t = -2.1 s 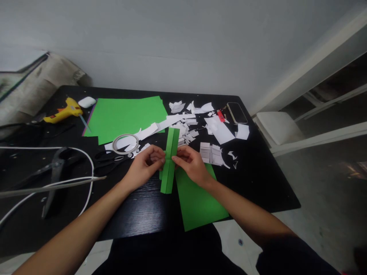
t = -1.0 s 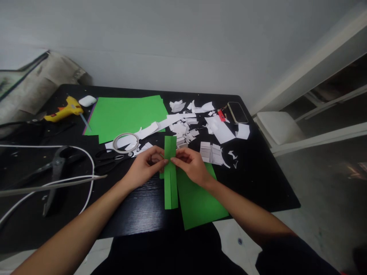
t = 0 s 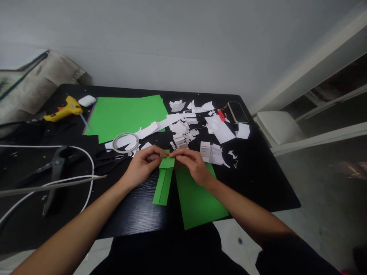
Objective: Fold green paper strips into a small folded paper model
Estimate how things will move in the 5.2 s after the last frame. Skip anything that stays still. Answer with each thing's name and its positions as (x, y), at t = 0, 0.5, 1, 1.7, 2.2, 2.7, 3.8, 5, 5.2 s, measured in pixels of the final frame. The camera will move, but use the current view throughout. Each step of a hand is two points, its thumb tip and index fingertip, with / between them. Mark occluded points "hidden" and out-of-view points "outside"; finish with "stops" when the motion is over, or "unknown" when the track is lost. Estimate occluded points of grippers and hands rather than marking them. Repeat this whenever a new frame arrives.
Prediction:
long folded green paper strip: (164, 178) (160, 172) (162, 160) (163, 161) (164, 162) (164, 159) (171, 170) (163, 157) (155, 154)
small white folded paper model: (179, 140) (179, 140) (179, 140) (179, 140) (179, 140) (179, 140) (179, 140) (172, 141) (174, 142)
left hand: (165, 158)/(166, 157) (169, 161)/(167, 151) (169, 162)/(167, 157) (168, 160)/(170, 154) (172, 167)/(171, 155) (170, 161)/(168, 153) (168, 156)/(162, 160) (162, 152)/(156, 145) (155, 146)/(150, 144)
right hand: (175, 155)/(170, 157) (171, 160)/(173, 152) (170, 157)/(171, 154) (172, 155)/(174, 152) (173, 156)/(175, 153) (175, 154)/(174, 149) (168, 160)/(168, 159) (180, 148)/(183, 141) (182, 148)/(188, 138)

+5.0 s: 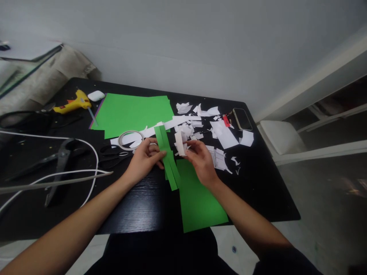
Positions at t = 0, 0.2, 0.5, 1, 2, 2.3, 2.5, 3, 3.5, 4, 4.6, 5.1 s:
long folded green paper strip: (167, 157) (159, 153) (146, 150) (121, 154) (165, 175) (169, 167) (170, 164) (172, 163) (173, 163) (177, 152) (174, 161) (171, 153)
small white folded paper model: (181, 143) (183, 144) (193, 143) (192, 149) hidden hidden hidden hidden hidden hidden hidden hidden
left hand: (167, 153)/(161, 145) (161, 146)/(155, 143) (151, 140)/(147, 140) (128, 138)/(126, 139) (174, 160)/(169, 161) (175, 160)/(171, 159) (174, 162)/(171, 160) (171, 156)/(168, 151) (169, 158)/(171, 157) (174, 167)/(171, 165) (174, 164)/(169, 157) (167, 149)/(164, 143)
right hand: (186, 150)/(188, 143) (187, 150)/(193, 140) (192, 148)/(197, 137) (190, 153)/(186, 146) (171, 165)/(174, 161) (175, 158)/(179, 158) (173, 160)/(177, 158) (174, 159)/(177, 158) (175, 158)/(178, 158) (179, 155)/(180, 152) (182, 153)/(182, 147) (179, 155)/(179, 150)

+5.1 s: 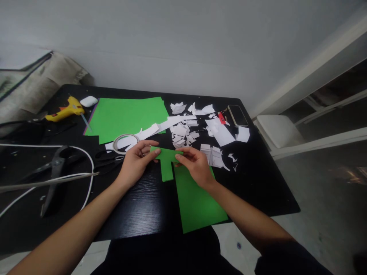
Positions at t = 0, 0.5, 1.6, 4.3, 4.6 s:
long folded green paper strip: (166, 154) (165, 153) (171, 166) (168, 164) (168, 165)
left hand: (162, 151)/(159, 145) (157, 145)/(157, 146) (162, 158)/(164, 150) unknown
right hand: (175, 155)/(175, 151) (175, 156)/(176, 151) (175, 156)/(171, 151) (168, 163)/(171, 165) (168, 163)/(170, 165)

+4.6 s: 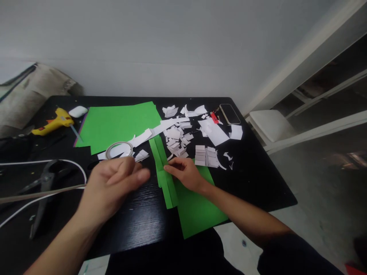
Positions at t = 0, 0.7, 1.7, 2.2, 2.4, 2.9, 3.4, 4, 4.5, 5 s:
left hand: (144, 168)/(115, 185) (147, 150)/(146, 177) (146, 168)/(144, 173) (146, 164)/(148, 168) (145, 162)/(144, 165) (147, 154)/(144, 155) (149, 158)/(140, 154) (151, 161)/(147, 157) (161, 163)/(155, 173) (158, 162)/(152, 172)
right hand: (163, 168)/(166, 170) (162, 169)/(166, 170) (162, 167)/(166, 170) (162, 167)/(166, 170) (162, 167)/(166, 170) (163, 167)/(166, 170) (162, 168)/(165, 170) (162, 167)/(166, 170) (162, 167)/(168, 170) (161, 173)/(188, 173)

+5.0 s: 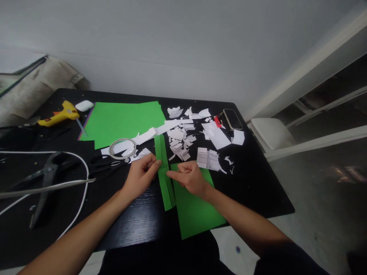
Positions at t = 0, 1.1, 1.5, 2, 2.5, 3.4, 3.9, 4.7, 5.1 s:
left hand: (161, 161)/(155, 171) (166, 165)/(162, 171) (166, 166)/(165, 170) (166, 167)/(161, 172) (166, 168)/(160, 173) (166, 172)/(162, 174) (163, 171)/(160, 174) (168, 174)/(168, 174) (163, 171)/(164, 172)
right hand: (164, 172)/(190, 174) (165, 171)/(169, 163) (165, 172)/(170, 163) (166, 169)/(170, 162) (165, 172)/(170, 162) (168, 171)/(166, 161) (168, 172)/(167, 162) stops

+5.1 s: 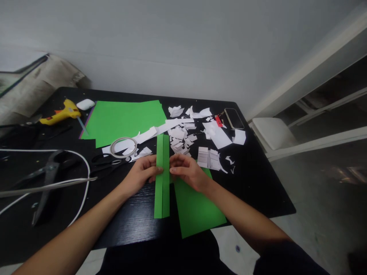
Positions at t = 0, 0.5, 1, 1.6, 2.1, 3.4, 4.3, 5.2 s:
long folded green paper strip: (162, 176) (164, 173) (161, 166) (161, 160) (159, 155) (164, 157) stops
small white folded paper model: (179, 149) (179, 149) (180, 150) (170, 151) (167, 155) (171, 154) (171, 150) (171, 156)
left hand: (164, 169)/(164, 171) (167, 170)/(165, 171) (163, 162)/(163, 161) (165, 158)/(163, 158) (164, 157)/(162, 163) (167, 159)/(161, 162) (167, 161)/(161, 161) (167, 162)/(158, 155)
right hand: (169, 171)/(169, 163) (167, 169)/(172, 170) (182, 157)/(179, 145) (172, 161)/(175, 145) (168, 167)/(169, 154) (175, 158)/(172, 154) (172, 160)/(174, 151) (171, 163)/(169, 158)

